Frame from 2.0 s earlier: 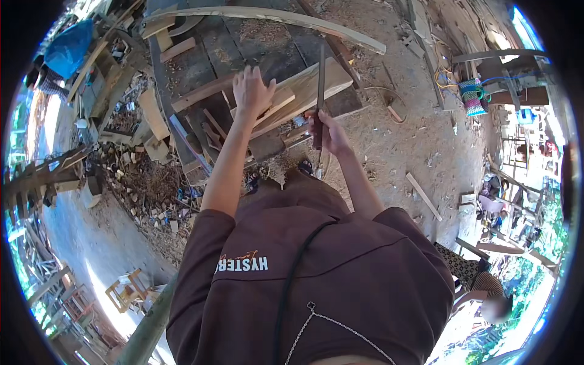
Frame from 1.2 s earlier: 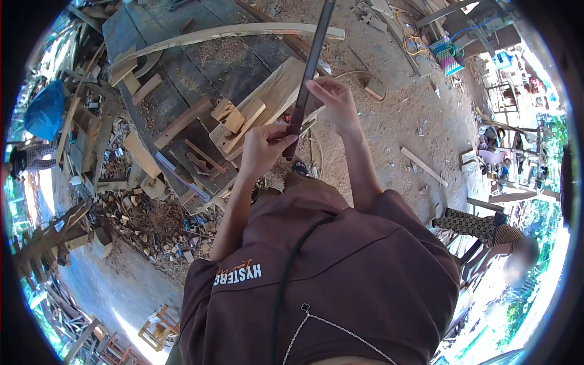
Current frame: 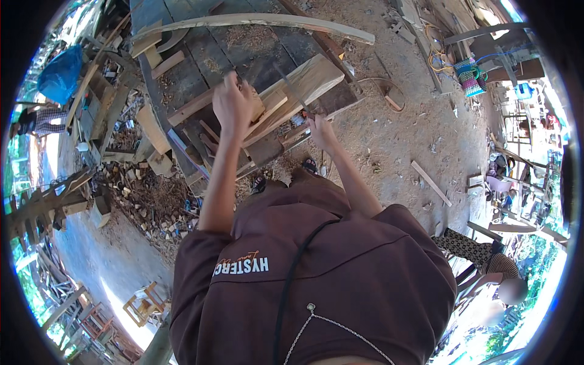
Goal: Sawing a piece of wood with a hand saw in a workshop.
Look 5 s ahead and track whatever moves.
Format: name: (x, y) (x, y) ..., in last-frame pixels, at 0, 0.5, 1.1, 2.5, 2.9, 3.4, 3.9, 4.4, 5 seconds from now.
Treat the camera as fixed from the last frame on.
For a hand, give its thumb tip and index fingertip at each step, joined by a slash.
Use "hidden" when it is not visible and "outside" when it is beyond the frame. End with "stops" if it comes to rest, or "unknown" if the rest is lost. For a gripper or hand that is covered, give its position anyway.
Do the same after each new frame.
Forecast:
narrow hand saw with dark handle: (296, 96) (285, 102) (295, 121) (294, 121) (288, 111) (303, 126) (281, 103) stops
left hand: (252, 83)/(234, 76) (256, 78)/(249, 91) (251, 86)/(247, 95) stops
right hand: (308, 120)/(310, 121) (298, 121)/(304, 125) (299, 131)/(306, 135) (302, 138)/(306, 142) (303, 130)/(310, 134) (312, 143)/(318, 146) (294, 120)/(297, 122) stops

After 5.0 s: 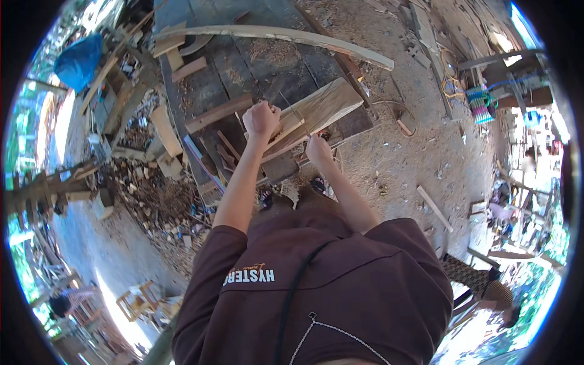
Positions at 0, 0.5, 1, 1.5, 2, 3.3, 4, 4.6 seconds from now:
narrow hand saw with dark handle: (302, 124) (308, 132) (309, 131) (310, 131) (304, 130) (301, 123) (307, 138) (303, 123)
right hand: (309, 139)/(313, 143) (313, 150)/(319, 156) (313, 148)/(318, 151) (314, 146)/(318, 149) (314, 144)/(317, 146) (313, 142)/(318, 147) (317, 156)/(323, 158) (311, 141)/(316, 143)

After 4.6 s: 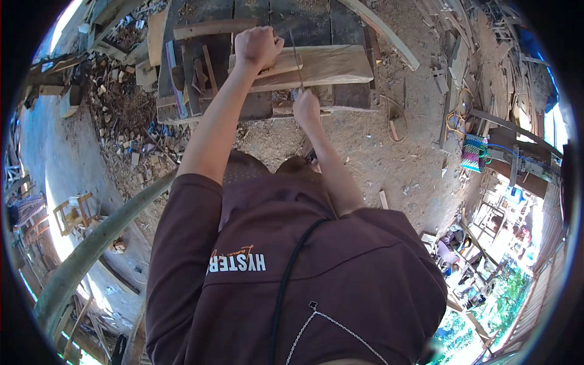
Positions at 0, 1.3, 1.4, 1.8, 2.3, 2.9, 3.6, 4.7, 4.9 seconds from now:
narrow hand saw with dark handle: (298, 69) (302, 81) (301, 83) (298, 79) (298, 79) (300, 81) (297, 56) (296, 68) (296, 57)
right hand: (299, 91)/(303, 97) (306, 107)/(310, 112) (304, 112)/(308, 116) (304, 106)/(307, 112) (301, 107)/(304, 112) (304, 108)/(308, 113) (296, 84)/(298, 86) (292, 91)/(291, 92) (297, 81)/(298, 82)

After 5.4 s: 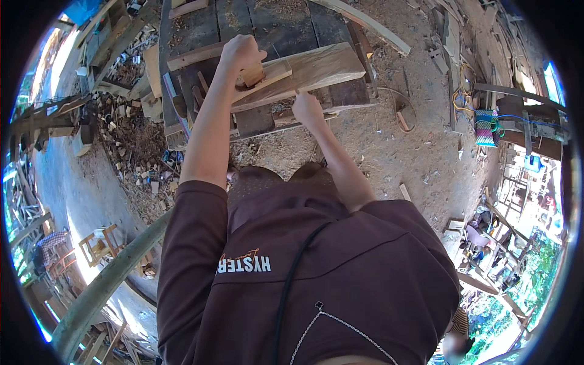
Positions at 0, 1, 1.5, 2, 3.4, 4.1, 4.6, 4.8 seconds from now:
narrow hand saw with dark handle: (291, 78) (293, 85) (291, 82) (290, 82) (297, 78) (300, 85) stops
right hand: (297, 101)/(298, 102) (300, 107)/(302, 112) (299, 106)/(302, 111) (295, 105)/(298, 108) (296, 93)/(301, 99) (306, 101)/(312, 106) stops

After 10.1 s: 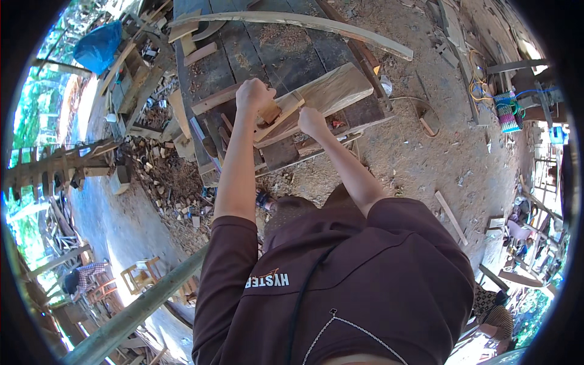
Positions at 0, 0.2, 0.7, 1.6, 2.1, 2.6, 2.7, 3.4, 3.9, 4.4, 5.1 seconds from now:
narrow hand saw with dark handle: (295, 99) (301, 118) (305, 107) (302, 105) (313, 115) (313, 116) (312, 113) (302, 105) (311, 116) (303, 116) (303, 113)
right hand: (302, 118)/(305, 120) (306, 137)/(310, 139) (316, 126)/(320, 129) (310, 128)/(311, 130) (322, 140)/(324, 142) (320, 140)/(323, 142) (321, 140)/(324, 142) (311, 130)/(313, 132) (311, 146)/(319, 144) (309, 142)/(309, 140) (305, 135)/(308, 130)

